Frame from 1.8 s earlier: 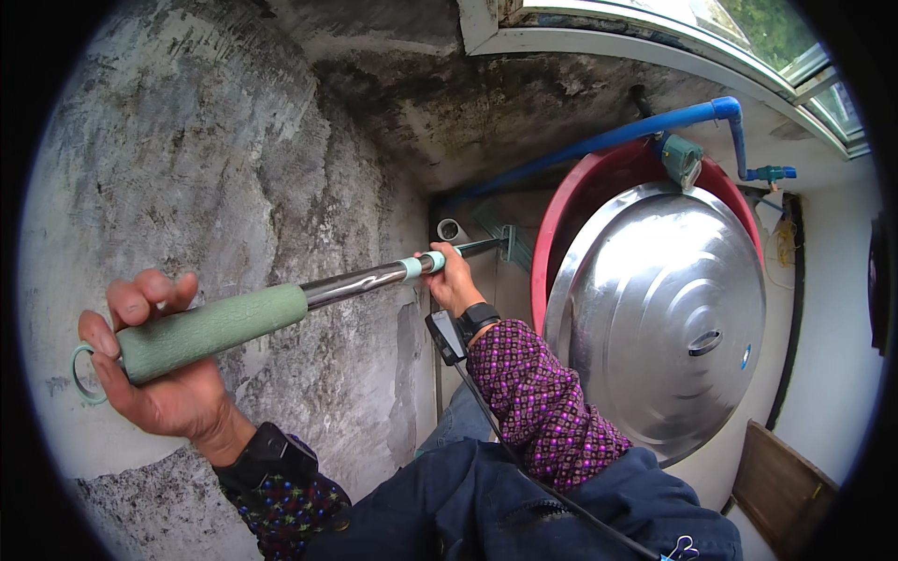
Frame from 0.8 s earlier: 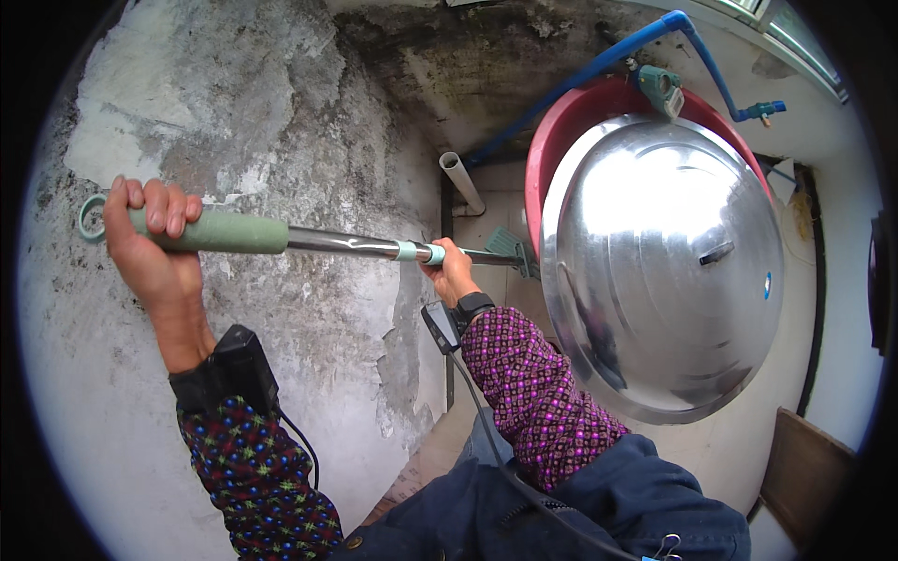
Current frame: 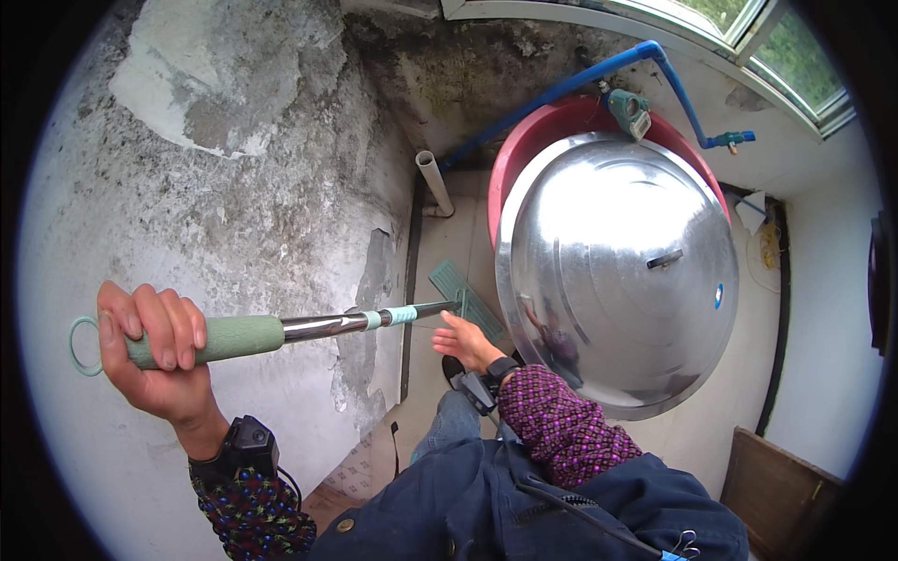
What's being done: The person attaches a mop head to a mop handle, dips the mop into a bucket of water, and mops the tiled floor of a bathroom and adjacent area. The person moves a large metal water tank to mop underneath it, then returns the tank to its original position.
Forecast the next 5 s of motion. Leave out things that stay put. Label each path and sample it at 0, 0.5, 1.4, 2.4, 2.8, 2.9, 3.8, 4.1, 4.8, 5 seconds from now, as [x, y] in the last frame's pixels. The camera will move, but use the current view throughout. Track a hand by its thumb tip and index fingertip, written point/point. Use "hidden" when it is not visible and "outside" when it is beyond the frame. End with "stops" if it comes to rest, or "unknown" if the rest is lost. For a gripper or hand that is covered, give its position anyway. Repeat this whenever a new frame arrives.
green flat mop: [393, 317] [311, 317] [349, 299] [464, 382] [648, 466] [683, 466] [762, 427] [810, 375] [674, 546] [619, 559]
large red plastic water tub: [528, 150] [519, 163] [521, 204] [530, 179] stops
large round metal lid: [617, 273] [629, 260] [651, 251] [633, 251] stops
left hand: [101, 311]/[131, 331] [101, 342]/[130, 346] [141, 381]/[126, 360] outside unknown
right hand: [445, 311]/[446, 316] [481, 268]/[478, 257] [510, 264]/[511, 258] [457, 333]/[434, 346] [584, 408]/[574, 410] [626, 415]/[618, 417] [769, 417]/[755, 418] [745, 373]/[736, 378] [620, 479]/[618, 483] [566, 482]/[565, 482]

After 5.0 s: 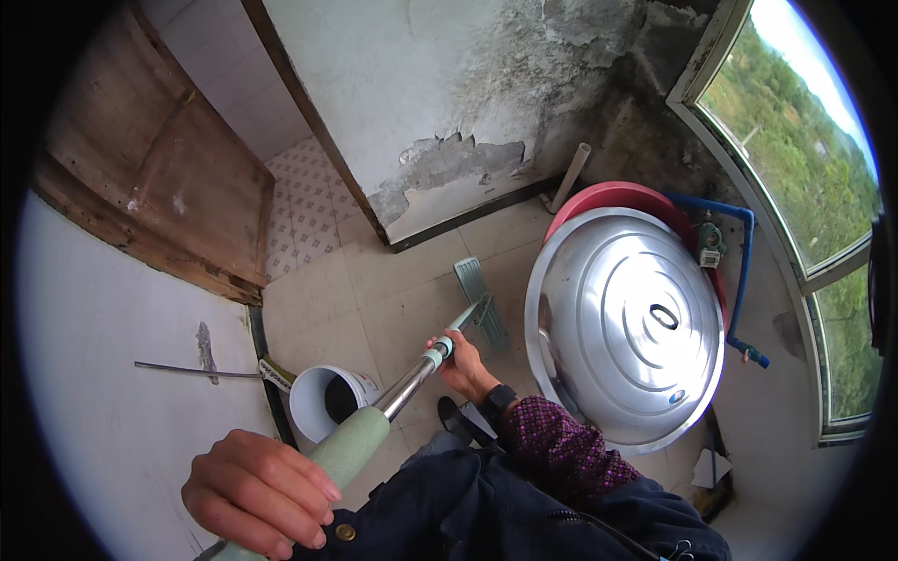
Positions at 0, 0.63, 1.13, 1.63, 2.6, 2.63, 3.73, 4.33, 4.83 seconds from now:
green flat mop: [436, 355] [500, 153] [486, 153] [431, 205] [458, 170] [460, 169] [302, 319] [376, 216] [376, 246]
left hand: outside/[277, 544] [419, 62]/[411, 85] [391, 82]/[392, 95] [289, 186]/[295, 200] [334, 124]/[334, 143] [345, 121]/[344, 139] [139, 346]/[147, 370] [213, 199]/[217, 220] [206, 195]/[205, 215]
right hand: [447, 330]/[443, 336] [507, 190]/[503, 196] [495, 187]/[493, 193] [443, 225]/[443, 234] [471, 201]/[471, 207] [476, 198]/[476, 204] [319, 323]/[326, 332] [381, 233]/[383, 241] [391, 259]/[390, 265]

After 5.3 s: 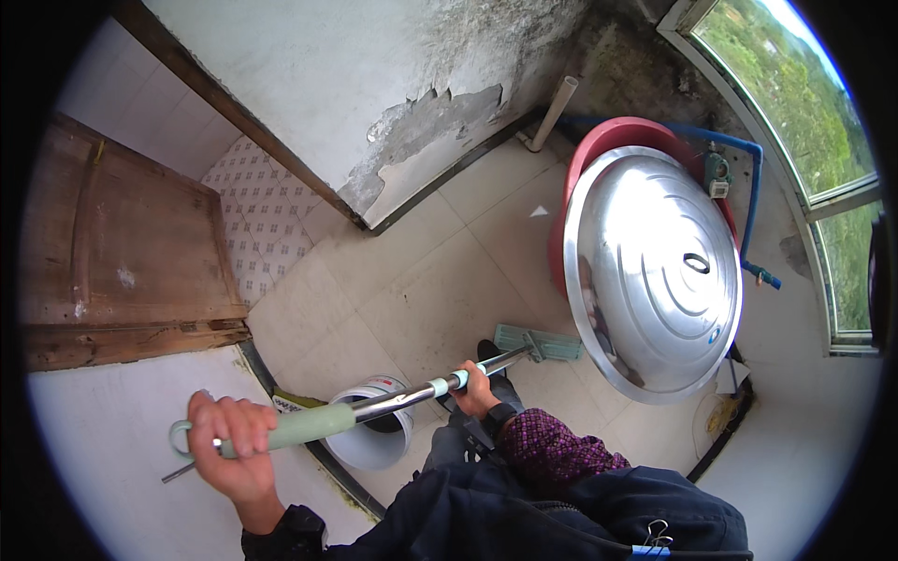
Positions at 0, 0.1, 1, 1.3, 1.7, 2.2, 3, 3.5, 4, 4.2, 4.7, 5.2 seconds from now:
green flat mop: [445, 384] [433, 382] [457, 305] [423, 267] [478, 178] [540, 231] [469, 429] [409, 286] [404, 425] [407, 498] [338, 500] [221, 356]
left hand: [199, 406]/[217, 432] [156, 426]/[178, 451] [197, 220]/[213, 254] [97, 207]/[114, 247] [375, 149]/[379, 193] [659, 268]/[604, 298] outside [266, 465]/[287, 478] outside outside outside [158, 487]/[175, 495]
right hand: [459, 364]/[459, 368] [445, 363]/[447, 367] [469, 311]/[469, 315] [438, 280]/[437, 285] [469, 182]/[472, 190] [505, 225]/[501, 229] [470, 375]/[472, 377] [413, 255]/[415, 257] [400, 366]/[400, 370] [410, 430]/[410, 434] [359, 428]/[361, 431] [249, 327]/[253, 330]

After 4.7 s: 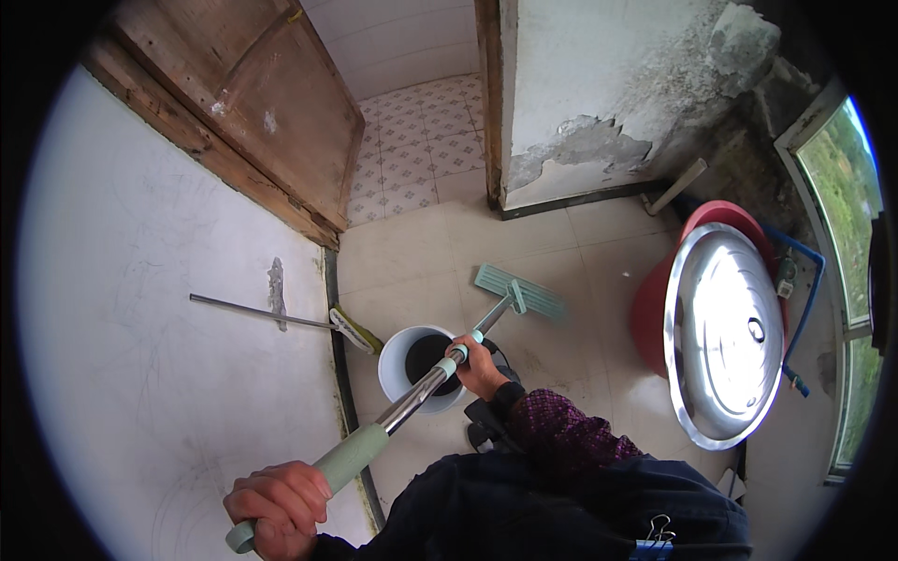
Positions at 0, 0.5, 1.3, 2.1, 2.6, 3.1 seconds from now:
green flat mop: [449, 363] [384, 199] [412, 362] [310, 242] [309, 246] [322, 368]
left hand: [272, 519]/[285, 525] [277, 218]/[287, 243] [221, 424]/[243, 452] [204, 297]/[214, 315] [210, 280]/[221, 297] [152, 429]/[170, 452]
right hand: [457, 338]/[456, 343] [388, 214]/[388, 219] [431, 345]/[432, 349] [330, 251]/[334, 256] [329, 257]/[332, 261] [355, 356]/[356, 363]

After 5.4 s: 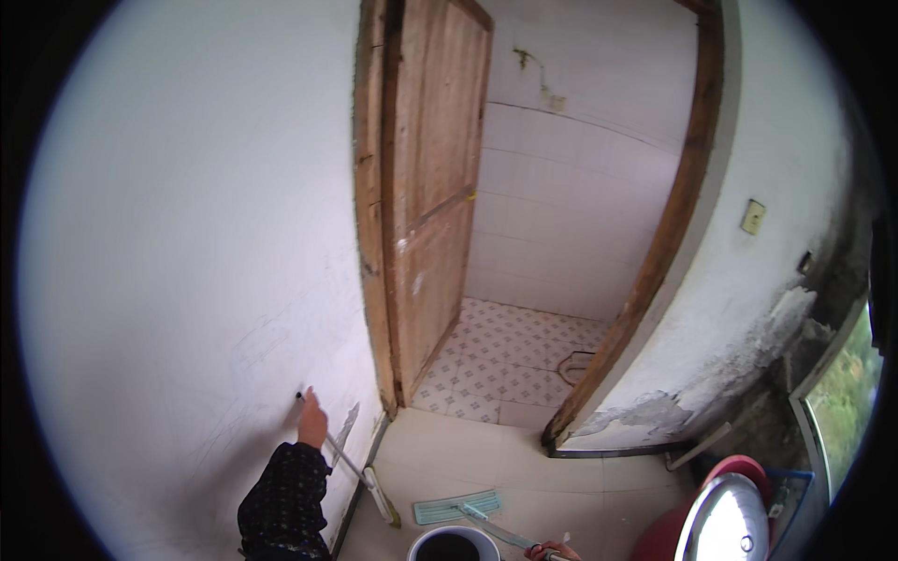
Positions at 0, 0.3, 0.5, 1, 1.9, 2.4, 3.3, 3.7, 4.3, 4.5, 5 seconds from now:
green flat mop: [505, 536] [527, 556] [533, 555] outside outside outside hidden hidden hidden hidden hidden
broom with green bristles and metal handle: [345, 457] [337, 483] [328, 524] outside hidden hidden hidden hidden hidden hidden hidden
left hand: [321, 420]/[319, 411] [295, 457]/[289, 458] [286, 528]/[284, 529] unknown
right hand: [539, 545]/[532, 546] [539, 555]/[524, 557] [553, 552]/[539, 555] outside outside unknown

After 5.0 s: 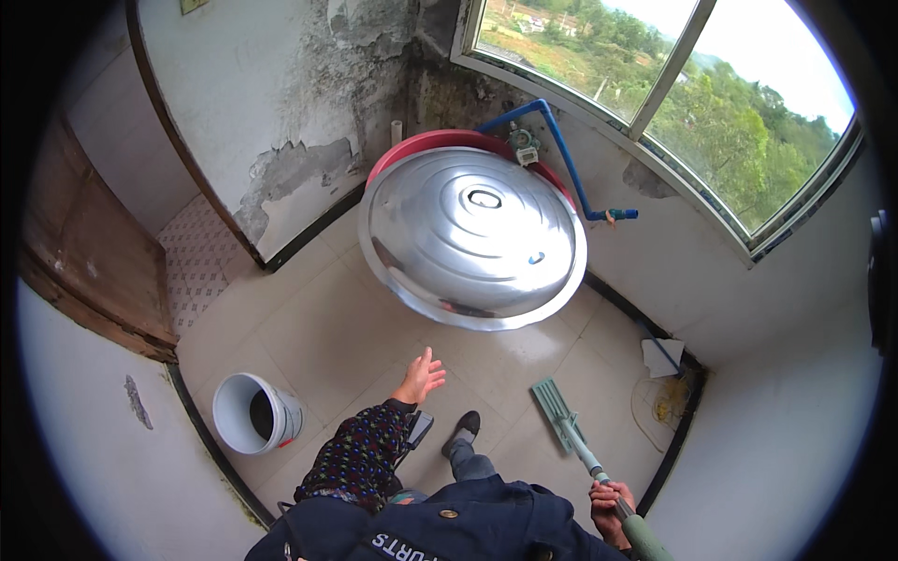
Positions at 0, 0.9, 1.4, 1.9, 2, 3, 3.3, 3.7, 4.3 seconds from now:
green flat mop: [596, 471] [592, 368] [610, 346] [616, 359] [610, 358] [605, 353] [616, 353] [619, 349] [616, 339]
large round metal lid: [473, 236] [455, 218] [455, 225] [453, 223] [452, 223] [458, 199] [467, 198] [477, 202] [472, 208]
left hand: [429, 347]/[432, 354] [364, 305]/[388, 297] [428, 326]/[434, 334] [403, 319]/[416, 326] [396, 316]/[409, 322] [365, 269]/[391, 272] [389, 260]/[400, 266] [398, 265]/[403, 269] [394, 248]/[394, 249]
right hand: [613, 482]/[602, 483] [605, 372]/[591, 376] [627, 340]/[611, 347] [635, 357]/[621, 362] [629, 358]/[616, 363] [615, 350]/[607, 355] [629, 349]/[620, 355] [636, 346]/[630, 350] [630, 330]/[633, 336]

